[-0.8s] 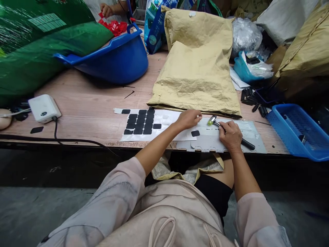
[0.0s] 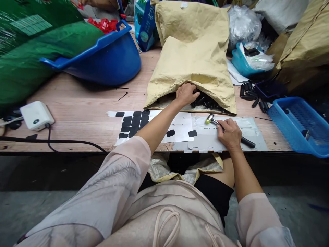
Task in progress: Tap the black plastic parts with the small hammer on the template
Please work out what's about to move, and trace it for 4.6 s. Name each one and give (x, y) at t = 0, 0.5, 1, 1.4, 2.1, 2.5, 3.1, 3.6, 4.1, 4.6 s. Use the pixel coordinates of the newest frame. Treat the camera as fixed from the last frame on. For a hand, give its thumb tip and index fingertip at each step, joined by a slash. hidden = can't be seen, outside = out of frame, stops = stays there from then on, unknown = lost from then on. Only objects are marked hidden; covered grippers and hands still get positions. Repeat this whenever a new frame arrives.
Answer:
small hammer with yellow tip: (225, 128) (225, 129) (225, 128) (226, 129) (210, 135) (210, 135) (207, 135) (208, 134) (205, 135) (206, 136)
black plastic part: hidden (193, 108) (193, 127) stops
left hand: (198, 94)/(196, 93) (195, 104)/(194, 103) (191, 129)/(193, 125) (193, 130)/(195, 126) (195, 132)/(195, 128) stops
right hand: (219, 125)/(216, 121) (219, 125)/(217, 121) (219, 125)/(217, 121) (220, 125)/(217, 121) (210, 136)/(204, 128) (211, 135)/(206, 127) (208, 136)/(203, 128) stops

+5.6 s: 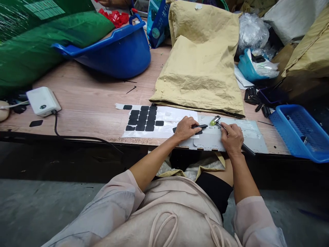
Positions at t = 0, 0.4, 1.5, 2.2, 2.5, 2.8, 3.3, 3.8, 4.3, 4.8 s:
small hammer with yellow tip: (228, 132) (227, 133) (227, 133) (227, 133) (228, 133) (228, 133) (222, 130) (217, 134) (223, 130) (227, 130)
black plastic part: hidden hidden hidden hidden (204, 107) (201, 129) stops
left hand: (199, 128)/(199, 128) (201, 132)/(201, 131) (190, 109)/(191, 114) (204, 105)/(203, 103) (203, 112)/(201, 110) (200, 131)/(199, 128) (200, 131)/(199, 129) (200, 131)/(200, 129) (200, 131)/(200, 129) (201, 128)/(199, 129)
right hand: (223, 128)/(220, 123) (222, 128)/(220, 124) (222, 128)/(221, 125) (222, 129)/(221, 125) (222, 129)/(220, 125) (222, 128)/(221, 124) (222, 131)/(219, 123) (216, 136)/(210, 128) (224, 131)/(220, 123) (222, 125)/(220, 120)

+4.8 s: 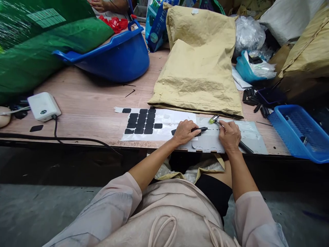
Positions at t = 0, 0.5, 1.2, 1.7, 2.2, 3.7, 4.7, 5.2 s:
small hammer with yellow tip: (226, 131) (227, 129) (227, 131) (227, 131) (226, 131) (211, 137) (228, 133) (228, 134)
black plastic part: (200, 129) (208, 161) hidden hidden hidden hidden hidden hidden
black plastic part: hidden hidden hidden hidden (197, 111) (198, 130) (201, 129) (202, 129)
left hand: (199, 130)/(198, 131) (204, 161)/(204, 159) (190, 124)/(191, 125) (194, 106)/(193, 106) (195, 116)/(193, 116) (200, 134)/(199, 130) (200, 129)/(199, 131) (199, 127)/(198, 132)
right hand: (221, 127)/(218, 121) (220, 126)/(218, 120) (220, 126)/(218, 120) (220, 126)/(218, 120) (220, 126)/(218, 120) (214, 136)/(207, 129) (223, 128)/(219, 123) (221, 128)/(219, 123)

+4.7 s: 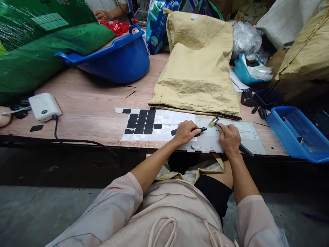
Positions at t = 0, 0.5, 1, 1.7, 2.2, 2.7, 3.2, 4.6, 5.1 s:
black plastic part: (200, 130) (201, 130) (201, 129) (202, 130) (202, 130) (202, 127) (191, 168) hidden hidden
left hand: (199, 130)/(198, 132) (198, 128)/(197, 132) (198, 127)/(196, 132) (199, 129)/(198, 132) (199, 129)/(199, 131) (198, 126)/(200, 129) (189, 169)/(189, 169) (199, 106)/(198, 103) (193, 109)/(193, 108)
right hand: (222, 129)/(218, 123) (220, 129)/(218, 124) (222, 125)/(218, 122) (204, 127)/(203, 128) (204, 128)/(204, 129) (220, 121)/(219, 122) (218, 126)/(219, 125) stops

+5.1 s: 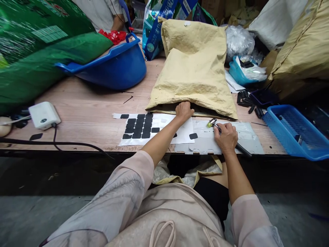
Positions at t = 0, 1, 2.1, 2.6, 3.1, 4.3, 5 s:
small hammer with yellow tip: (224, 134) (226, 135) (214, 133) (211, 136) (227, 135) stops
left hand: (190, 111)/(190, 110) (196, 131)/(196, 128) (196, 131)/(195, 128) (195, 131)/(195, 128) (195, 131)/(195, 129) (193, 145)/(195, 144) (178, 97)/(177, 91)
right hand: (216, 127)/(216, 125) (217, 128)/(217, 126) (208, 130)/(206, 126) (208, 131)/(206, 127) (221, 129)/(217, 125) (217, 129)/(215, 125) (217, 129)/(215, 125)

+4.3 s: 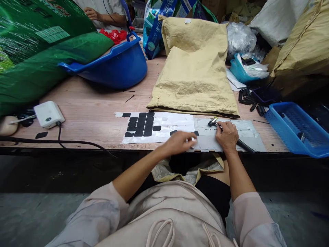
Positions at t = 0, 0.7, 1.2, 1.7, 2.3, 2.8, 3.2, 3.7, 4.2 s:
black plastic part: hidden hidden hidden hidden hidden hidden (205, 116) (201, 127) (198, 133)
left hand: (195, 143)/(196, 142) (179, 95)/(178, 90) unknown

